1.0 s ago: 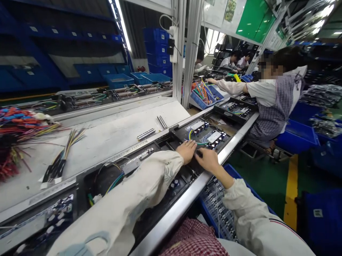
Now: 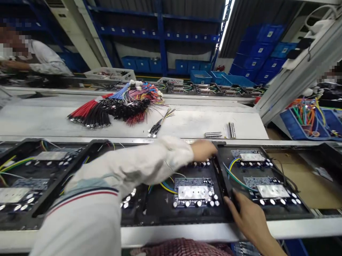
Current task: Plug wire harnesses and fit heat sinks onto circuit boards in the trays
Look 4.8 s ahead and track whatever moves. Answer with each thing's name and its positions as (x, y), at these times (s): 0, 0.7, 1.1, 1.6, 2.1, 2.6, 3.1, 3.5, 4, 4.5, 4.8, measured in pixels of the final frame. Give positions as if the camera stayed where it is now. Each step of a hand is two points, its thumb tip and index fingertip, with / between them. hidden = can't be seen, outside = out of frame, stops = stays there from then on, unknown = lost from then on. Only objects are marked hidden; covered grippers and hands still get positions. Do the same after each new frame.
black tray with two circuit boards: (259, 181) (228, 179) (210, 177) (211, 181) stops
black tray with two circuit boards: (184, 183) (149, 172) stops
black-sleeved wire harness with white plug: hidden (146, 99) (182, 142) (190, 148) (182, 143) (184, 143) (188, 141) stops
left hand: (196, 145)/(200, 145) (156, 97)/(161, 96) (187, 143)/(180, 133) (195, 147)/(189, 145) (188, 142)/(182, 140) (188, 141)/(184, 139) (190, 139)/(188, 138) stops
right hand: (228, 197)/(230, 192) (193, 220)/(193, 193) (190, 208)/(187, 205) (197, 162)/(205, 169) (196, 149)/(197, 149) (196, 150)/(198, 150) (197, 151)/(198, 151) (199, 151)/(199, 151) (198, 156)/(198, 155) (198, 148)/(198, 149) (198, 148)/(197, 149)

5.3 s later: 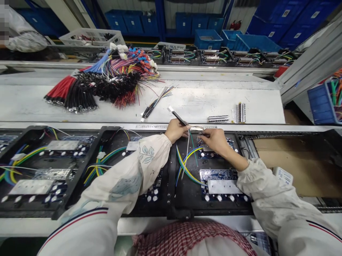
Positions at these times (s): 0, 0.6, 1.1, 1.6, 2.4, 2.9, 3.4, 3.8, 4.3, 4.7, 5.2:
black-sleeved wire harness with white plug: (187, 127) (187, 127) (187, 128) (187, 128) (192, 135) (187, 134) stops
black-sleeved wire harness with white plug: hidden hidden hidden hidden (153, 105) (159, 118) (167, 137) (178, 162) (195, 177) (184, 172) (182, 167)
left hand: (191, 128)/(188, 126) (191, 128)/(188, 127) (189, 127)/(188, 126) (190, 128)/(188, 127) (189, 143)/(189, 145) unknown
right hand: (198, 138)/(198, 138) (198, 137)/(197, 136) (198, 139)/(198, 140) (198, 138)/(198, 138) (213, 136)/(213, 136) (208, 135)/(208, 135) (207, 137)/(208, 136) (217, 172)/(214, 169) (205, 196)/(210, 198) (210, 186)/(213, 191) (203, 172)/(203, 170)

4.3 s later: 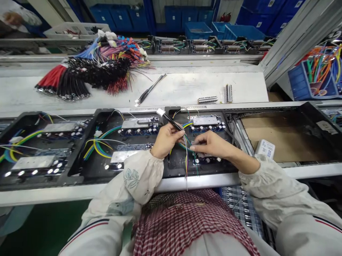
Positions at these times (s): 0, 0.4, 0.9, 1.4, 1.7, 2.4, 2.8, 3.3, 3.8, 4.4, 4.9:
black-sleeved wire harness with white plug: (181, 132) (172, 132) (172, 132) (172, 132) (171, 132) (172, 130) (173, 131) (175, 136) stops
left hand: (188, 131)/(181, 129) (178, 128)/(172, 127) (180, 133)/(173, 131) (178, 133)/(172, 130) (178, 130)/(172, 128) (179, 130)/(173, 130) (180, 131)/(173, 130) (185, 135)/(176, 133) (183, 136)/(177, 134) stops
right hand: (192, 152)/(197, 156) (197, 146)/(200, 151) (192, 141)/(193, 141) (192, 142)/(193, 141) (189, 152)/(190, 153) (191, 143)/(193, 143) (191, 143)/(193, 144) (179, 146)/(184, 154) (189, 159)/(194, 162) (194, 144)/(194, 145) (194, 146)/(194, 147)

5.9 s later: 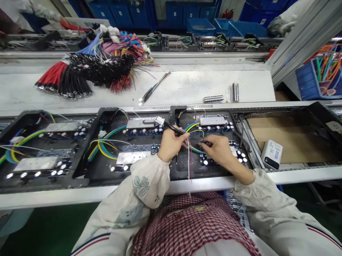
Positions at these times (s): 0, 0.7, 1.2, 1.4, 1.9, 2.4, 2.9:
right hand: (200, 143)/(200, 143) (200, 143)/(200, 145) (200, 142)/(200, 143) (200, 142)/(200, 143) (199, 151)/(203, 150) (201, 144)/(201, 144) (200, 148)/(201, 146)

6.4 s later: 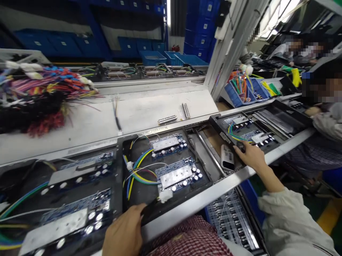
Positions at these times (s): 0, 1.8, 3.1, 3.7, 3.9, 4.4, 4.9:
black tray with two circuit boards: (163, 173) (48, 222) stops
black tray with two circuit boards: (247, 133) hidden (152, 176) stops
black-sleeved wire harness with white plug: (116, 116) hidden (112, 143) (115, 137) (121, 138) stops

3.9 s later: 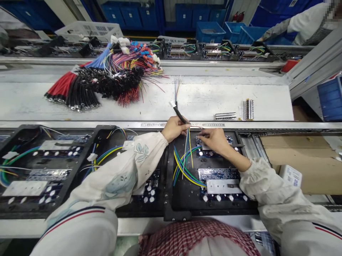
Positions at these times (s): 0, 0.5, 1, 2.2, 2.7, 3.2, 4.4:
right hand: (197, 137)/(197, 137) (197, 137)/(198, 136) (201, 137)/(204, 139) (199, 135)/(202, 138) (198, 138)/(199, 139) (199, 138)/(200, 139) (198, 141)/(201, 142)

